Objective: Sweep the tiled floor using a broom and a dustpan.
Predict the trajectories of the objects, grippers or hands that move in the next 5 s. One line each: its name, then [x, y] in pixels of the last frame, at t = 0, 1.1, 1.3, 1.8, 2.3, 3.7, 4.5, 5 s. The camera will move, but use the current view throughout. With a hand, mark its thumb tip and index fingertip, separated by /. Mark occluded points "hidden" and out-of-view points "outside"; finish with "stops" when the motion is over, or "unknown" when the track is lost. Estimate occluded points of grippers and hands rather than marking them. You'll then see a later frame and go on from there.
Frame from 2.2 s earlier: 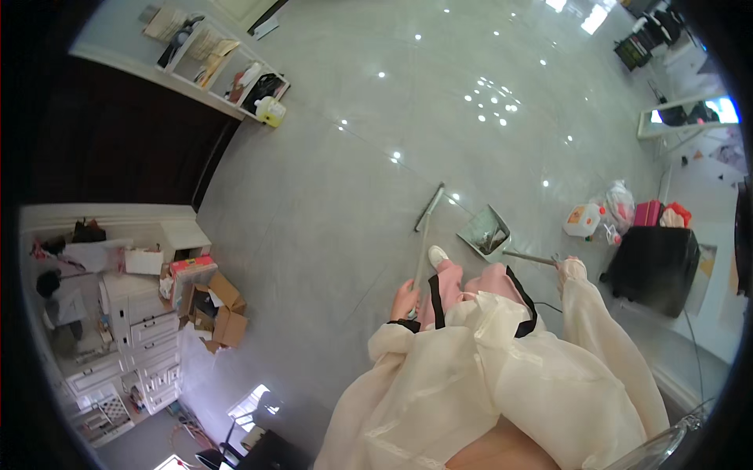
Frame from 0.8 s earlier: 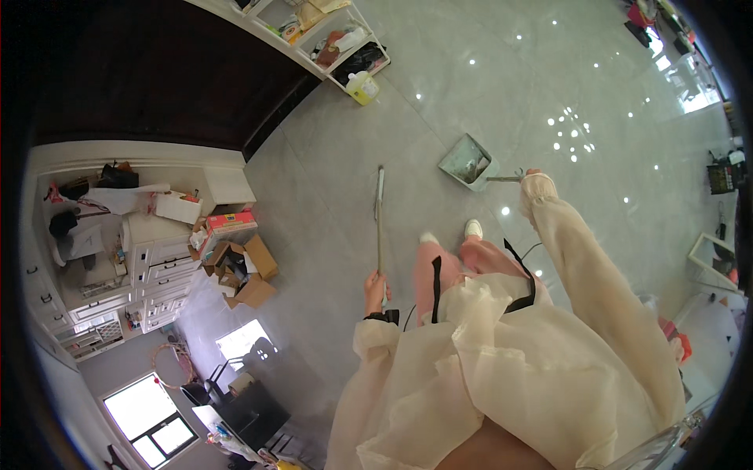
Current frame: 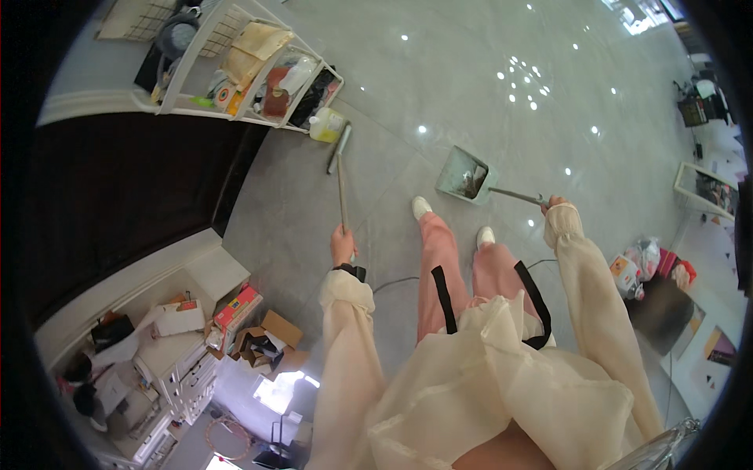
long-handled broom: [340, 149] [425, 161] [431, 160] [431, 149] [371, 68] [447, 131] [434, 117] [408, 56]
pale green long-handled dustpan: [466, 176] [481, 176] [488, 175] [487, 167] [477, 156] [495, 167] [513, 175] [493, 153]
left hand: [349, 229]/[343, 222] [432, 266]/[422, 248] [433, 263]/[424, 249] [415, 246]/[416, 249] [357, 153]/[353, 153] [405, 217]/[404, 214] [396, 200]/[390, 195] [365, 128]/[362, 125]
right hand: [544, 209]/[553, 212] [543, 205]/[549, 205] [540, 204]/[544, 204] [538, 206]/[543, 207] [543, 211]/[551, 214] [538, 212]/[541, 213] stops

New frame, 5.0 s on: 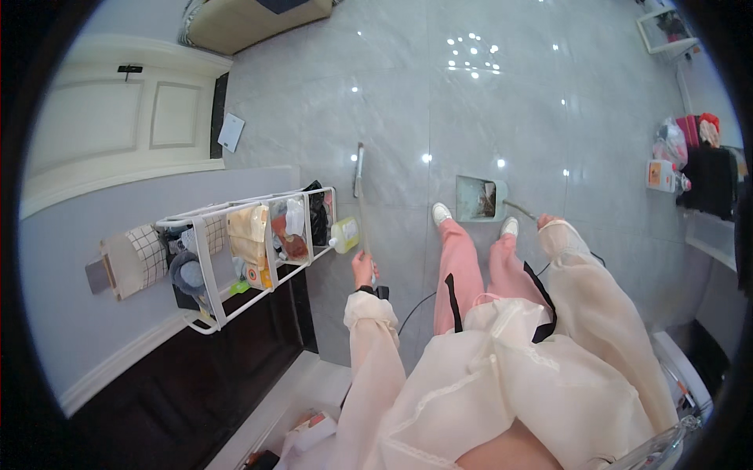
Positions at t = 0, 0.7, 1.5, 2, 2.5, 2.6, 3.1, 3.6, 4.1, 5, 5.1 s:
long-handled broom: [359, 169] [339, 144] [431, 173] [454, 213] [412, 217] [394, 225] [383, 236] [409, 240] [461, 248] [424, 288] [416, 288]
pale green long-handled dustpan: [480, 199] [467, 187] [489, 203] [515, 230] [503, 237] [495, 238] [482, 255] [501, 267] [519, 272] [522, 287] [516, 286]
left hand: [370, 254]/[367, 250] [352, 207]/[352, 206] [412, 277]/[410, 263] [431, 311]/[428, 299] [404, 322]/[401, 314] [395, 315]/[394, 310] [406, 312]/[400, 304] [424, 316]/[421, 308] [459, 334]/[455, 325] [422, 343]/[421, 344] [416, 342]/[415, 342]
right hand: [542, 227]/[544, 225] [544, 230]/[551, 228] [546, 228]/[546, 230] [542, 251]/[544, 251] [538, 265]/[540, 258] [543, 268]/[545, 262] [543, 301]/[546, 297] [538, 313]/[540, 310] [531, 311]/[535, 306] [538, 319]/[539, 316] [539, 320]/[540, 316]

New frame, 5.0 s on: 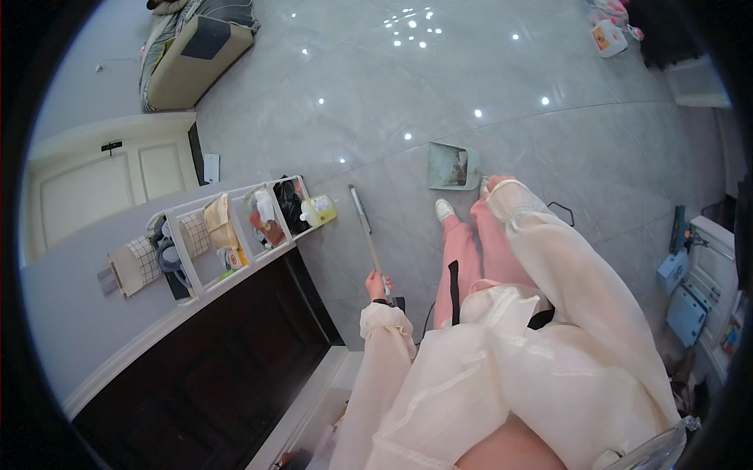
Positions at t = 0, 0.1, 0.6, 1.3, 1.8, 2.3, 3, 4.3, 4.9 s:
long-handled broom: [360, 210] [353, 213] [349, 184] [365, 177] [419, 174] [462, 180] [495, 204] [415, 187] [490, 223]
pale green long-handled dustpan: [453, 167] [449, 170] [449, 183] [478, 193] [496, 193] [517, 197] [521, 206] [517, 246] [529, 258]
left hand: [380, 271]/[380, 272] [375, 271]/[374, 273] [366, 249]/[365, 246] [388, 249]/[384, 241] [424, 267]/[417, 255] [446, 273]/[441, 260] [418, 290]/[415, 274] [408, 266]/[401, 254] [444, 301]/[442, 288]
right hand: [493, 197]/[494, 195] [498, 199]/[499, 196] [523, 215]/[531, 210] [534, 241]/[541, 242] [534, 232]/[537, 231] [522, 234]/[523, 230] [523, 240]/[523, 237] [541, 302]/[546, 303] [542, 297]/[543, 294]

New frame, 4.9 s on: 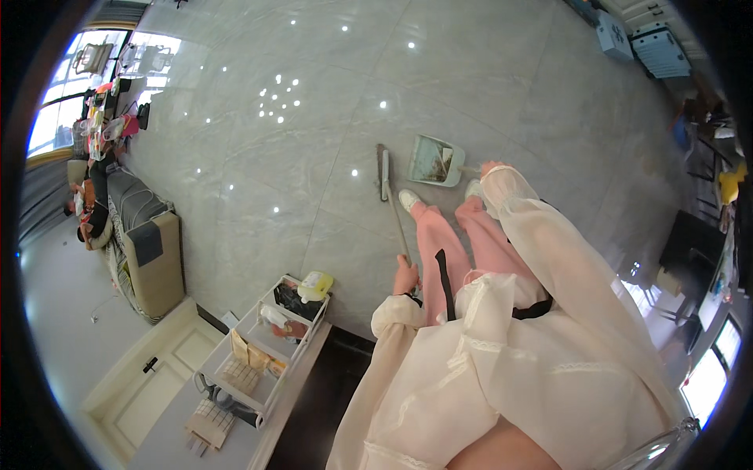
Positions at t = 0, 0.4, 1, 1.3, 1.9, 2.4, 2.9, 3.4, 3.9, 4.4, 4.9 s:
long-handled broom: [384, 173] [430, 163] [442, 186] [401, 199] [344, 220] [378, 209] [460, 204] [504, 228] [453, 228] [386, 243] [402, 240]
pale green long-handled dustpan: [437, 161] [456, 160] [463, 170] [449, 182] [470, 211] [491, 220] [512, 225] [529, 236] [519, 238] [497, 241] [524, 251]
left hand: [414, 265]/[405, 257] [442, 264]/[433, 254] [410, 288]/[406, 275] [387, 305]/[381, 296] [359, 282]/[360, 281] [396, 277]/[397, 276] [438, 298]/[432, 285] [457, 317]/[452, 302] [426, 316]/[418, 306] [399, 312]/[390, 304] [414, 310]/[408, 301]
right hand: [487, 175]/[488, 172] [486, 183]/[485, 175] [485, 191]/[484, 186] [499, 196]/[498, 187] [535, 244]/[544, 241] [538, 262]/[546, 262] [540, 258]/[540, 254] [536, 265]/[536, 257] [538, 270]/[539, 263] [547, 286]/[555, 282] [562, 292]/[569, 290]

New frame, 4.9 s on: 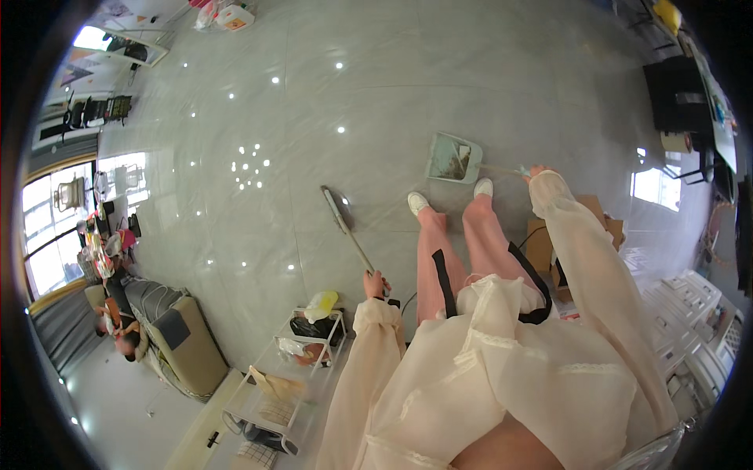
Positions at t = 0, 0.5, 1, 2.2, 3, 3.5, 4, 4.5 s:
long-handled broom: [335, 209] [382, 180] [464, 151] [340, 131] [400, 117] [514, 131] [510, 126] [439, 106]
pale green long-handled dustpan: [454, 159] [479, 150] [494, 147] [476, 143] [502, 129] [529, 130] [533, 133] [519, 130]
left hand: [378, 273]/[373, 268] [423, 254]/[413, 248] [463, 258]/[452, 245] [364, 196]/[357, 194] [418, 203]/[409, 195] [490, 222]/[485, 208] [480, 222]/[470, 212] [436, 183]/[423, 178]
right hand: [525, 178]/[535, 174] [527, 169]/[527, 167] [524, 170]/[522, 165] [560, 163]/[569, 161] [565, 156]/[571, 158] [566, 153]/[566, 153] [556, 164]/[553, 159] [564, 171]/[564, 169]

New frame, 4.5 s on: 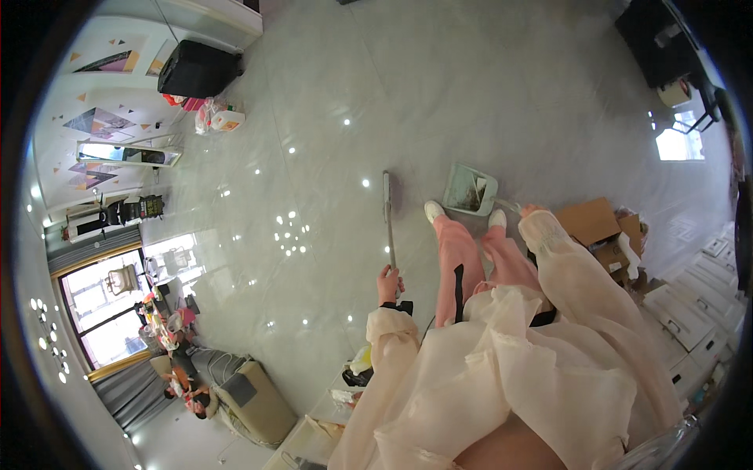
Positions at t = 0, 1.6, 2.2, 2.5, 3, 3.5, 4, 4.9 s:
long-handled broom: [387, 197] [430, 153] [435, 148] [404, 148] [381, 142] [367, 129] [435, 108] [460, 153]
pale green long-handled dustpan: [469, 190] [450, 143] [468, 144] [480, 138] [527, 120] [511, 113] [527, 105] [544, 116]
left hand: [397, 269]/[390, 264] [419, 242]/[417, 235] [417, 245]/[414, 239] [409, 224]/[409, 224] [389, 199]/[388, 200] [414, 175]/[405, 179] [484, 187]/[471, 183] [505, 236]/[495, 236]
right hand: [525, 216]/[527, 213] [491, 154]/[492, 151] [524, 159]/[525, 156] [565, 162]/[569, 159] [596, 145]/[600, 143] [598, 131]/[605, 129] [598, 110]/[601, 111] [602, 124]/[601, 121]

